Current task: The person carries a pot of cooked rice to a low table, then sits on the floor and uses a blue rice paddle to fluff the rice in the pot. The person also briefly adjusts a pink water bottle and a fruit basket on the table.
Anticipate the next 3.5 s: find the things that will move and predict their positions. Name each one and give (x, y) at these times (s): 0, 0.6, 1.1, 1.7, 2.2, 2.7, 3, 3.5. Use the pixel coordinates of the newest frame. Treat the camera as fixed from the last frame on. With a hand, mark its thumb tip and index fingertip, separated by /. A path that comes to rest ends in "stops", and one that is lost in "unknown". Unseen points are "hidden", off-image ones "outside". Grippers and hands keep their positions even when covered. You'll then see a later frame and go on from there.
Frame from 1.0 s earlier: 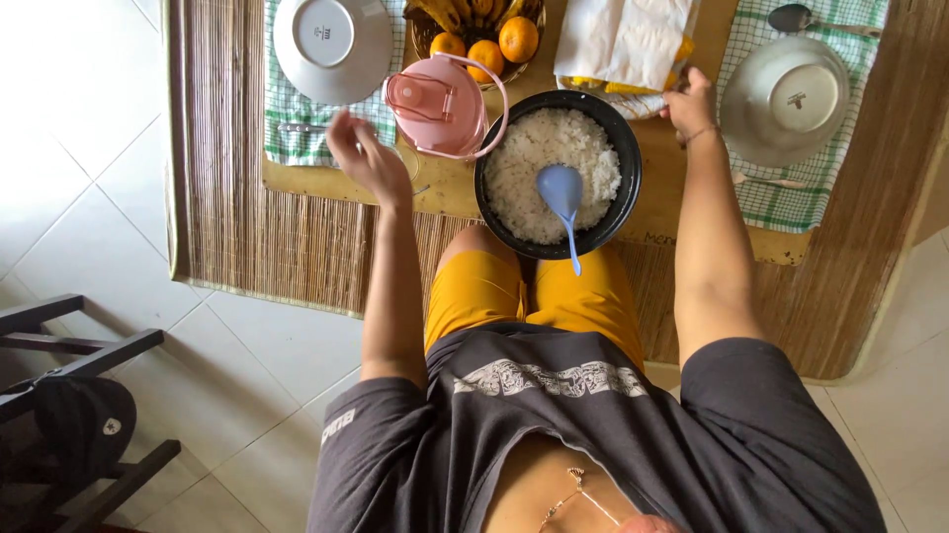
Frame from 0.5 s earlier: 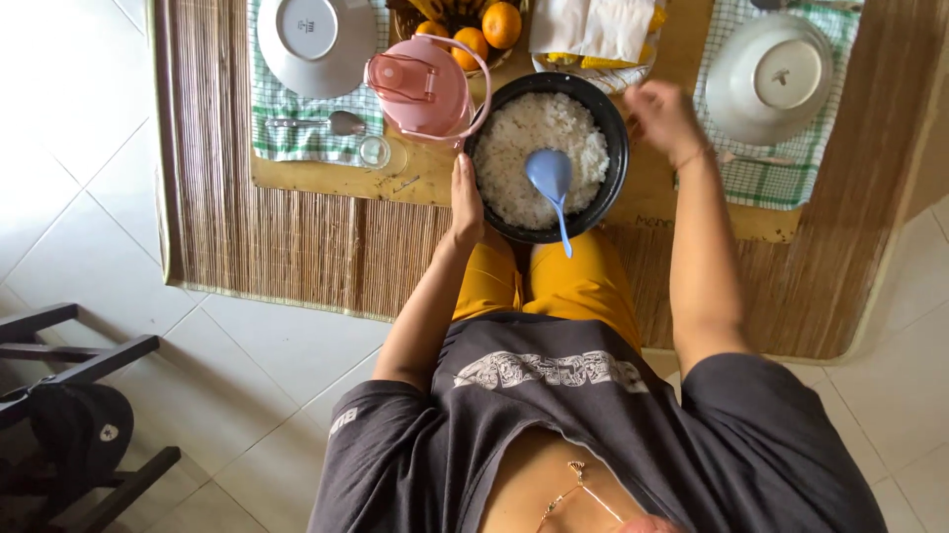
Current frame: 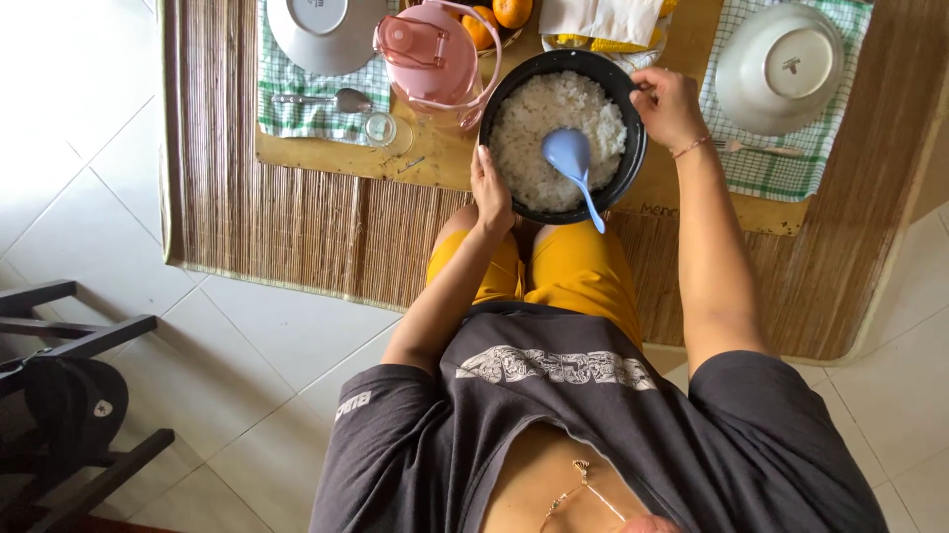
left hand: (481, 149)/(491, 137) (475, 152)/(482, 134) (471, 164)/(472, 150) (450, 249)/(453, 232) (447, 266)/(448, 243) (494, 255)/(502, 236) (690, 353)/(699, 342) outside
right hand: (632, 94)/(627, 83) (626, 72)/(625, 64) (683, 173)/(676, 175) (568, 269)/(568, 270) (499, 282)/(491, 287) (516, 251)/(501, 253) (744, 373)/(714, 365) outside

